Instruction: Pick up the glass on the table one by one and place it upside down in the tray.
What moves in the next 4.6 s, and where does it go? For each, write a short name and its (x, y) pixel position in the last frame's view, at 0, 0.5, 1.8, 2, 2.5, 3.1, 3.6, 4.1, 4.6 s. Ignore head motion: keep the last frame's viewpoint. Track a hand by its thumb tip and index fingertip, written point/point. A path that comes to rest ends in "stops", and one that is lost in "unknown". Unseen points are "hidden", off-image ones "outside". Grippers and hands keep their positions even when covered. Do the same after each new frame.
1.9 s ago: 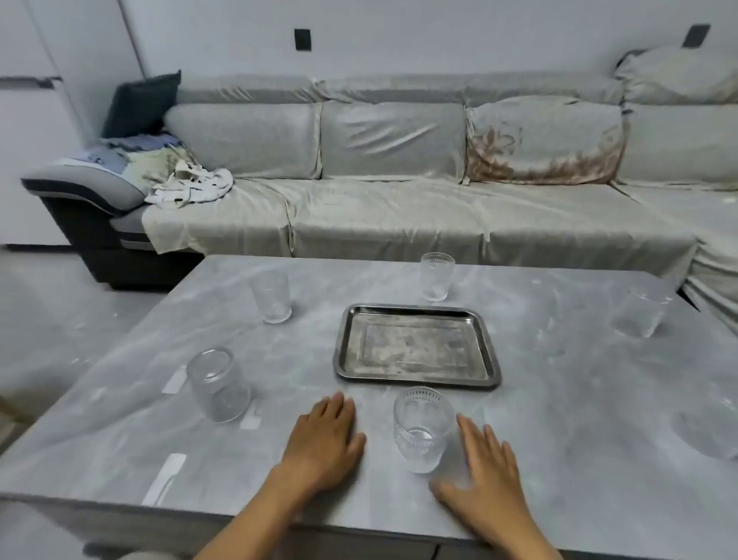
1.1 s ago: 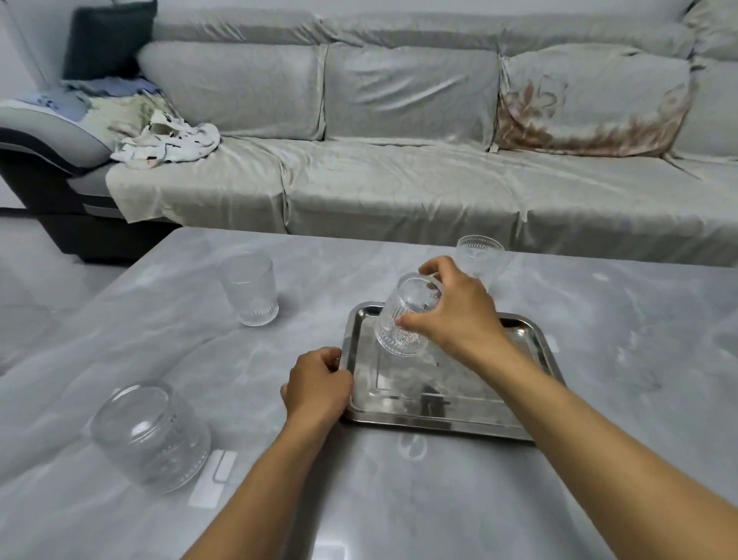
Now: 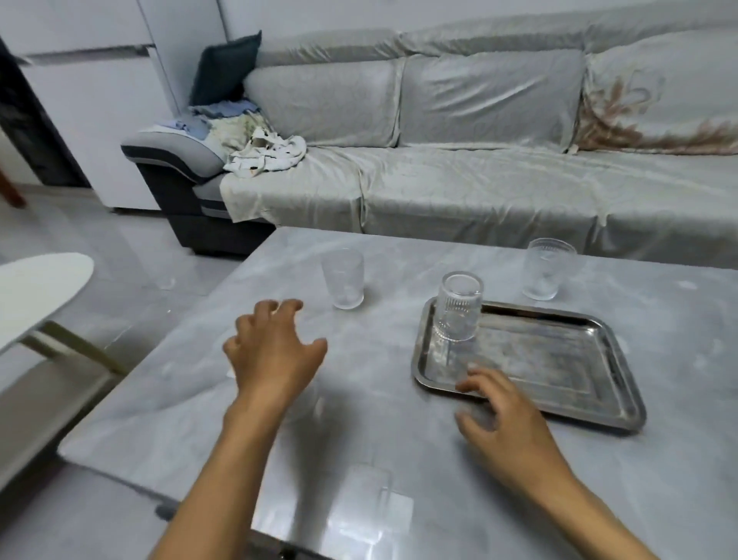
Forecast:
clear ribbed glass: (288, 395) (425, 351) (512, 309) stops
clear ribbed glass: (344, 279) (344, 279) (344, 279) (349, 278) (526, 340) (595, 328) (562, 320) stops
left hand: (318, 349)/(296, 315) (456, 376)/(425, 294) (356, 301)/(346, 262) (349, 292)/(345, 282) (483, 365)/(498, 374) (435, 348)/(426, 338) (421, 366)/(424, 359) (395, 335)/(400, 327) (392, 335)/(402, 325)
right hand: (458, 421)/(454, 394) (414, 416)/(454, 313) (491, 383)/(516, 353) (490, 403)/(498, 374) (565, 313)/(502, 348) (599, 315)/(631, 318) (545, 341)/(596, 296) (592, 281)/(578, 258) (565, 260)/(561, 262)

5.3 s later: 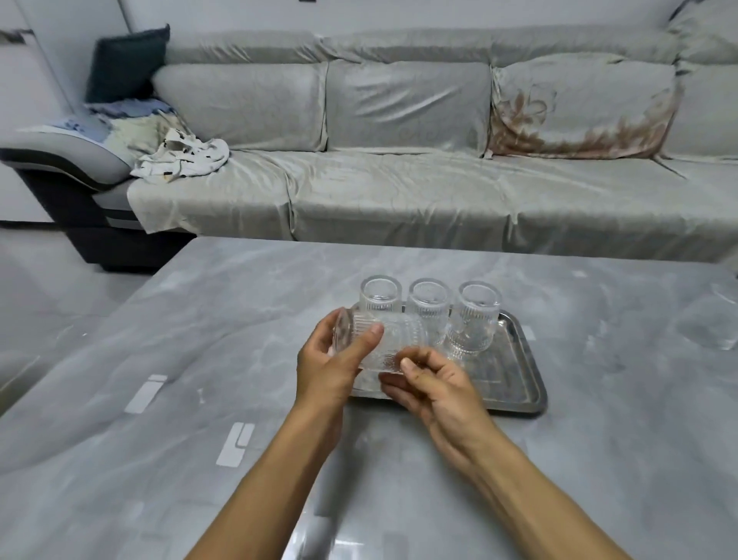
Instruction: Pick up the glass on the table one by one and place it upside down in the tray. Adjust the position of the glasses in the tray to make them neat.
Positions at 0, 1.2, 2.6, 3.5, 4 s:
clear ribbed glass: (381, 341) (416, 368) (377, 350) (371, 351) (371, 351)
clear ribbed glass: hidden outside (435, 350) (427, 352) (427, 352)
clear ribbed glass: (717, 315) (717, 315) (717, 315) (717, 315) (734, 308)
left hand: (385, 330)/(358, 309) (635, 441)/(616, 366) (384, 381)/(365, 344) (619, 400)/(605, 359) (626, 400)/(610, 353)
right hand: (394, 365)/(398, 351) outside (413, 376)/(447, 329) (670, 369)/(698, 334) (704, 306)/outside

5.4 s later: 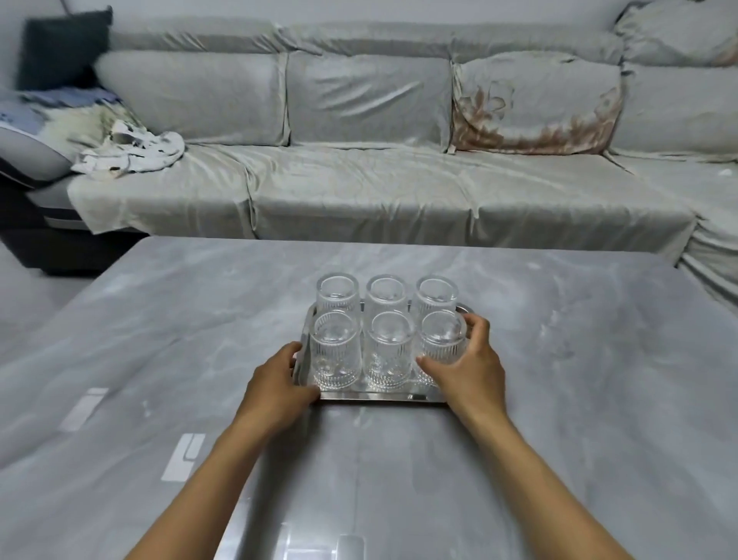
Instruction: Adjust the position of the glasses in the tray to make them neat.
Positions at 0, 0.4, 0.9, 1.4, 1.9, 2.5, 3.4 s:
left hand: (316, 395)/(312, 355) (316, 391)/(314, 356) (286, 371)/(287, 346) (286, 372)/(312, 360) (304, 389)/(302, 303) (310, 335)/(317, 273) (319, 331)/(328, 285)
right hand: (417, 357)/(459, 319) (446, 383)/(457, 334) (478, 376)/(470, 327) (461, 375)/(439, 320) (467, 384)/(452, 303) (468, 334)/(464, 272) (452, 332)/(442, 289)

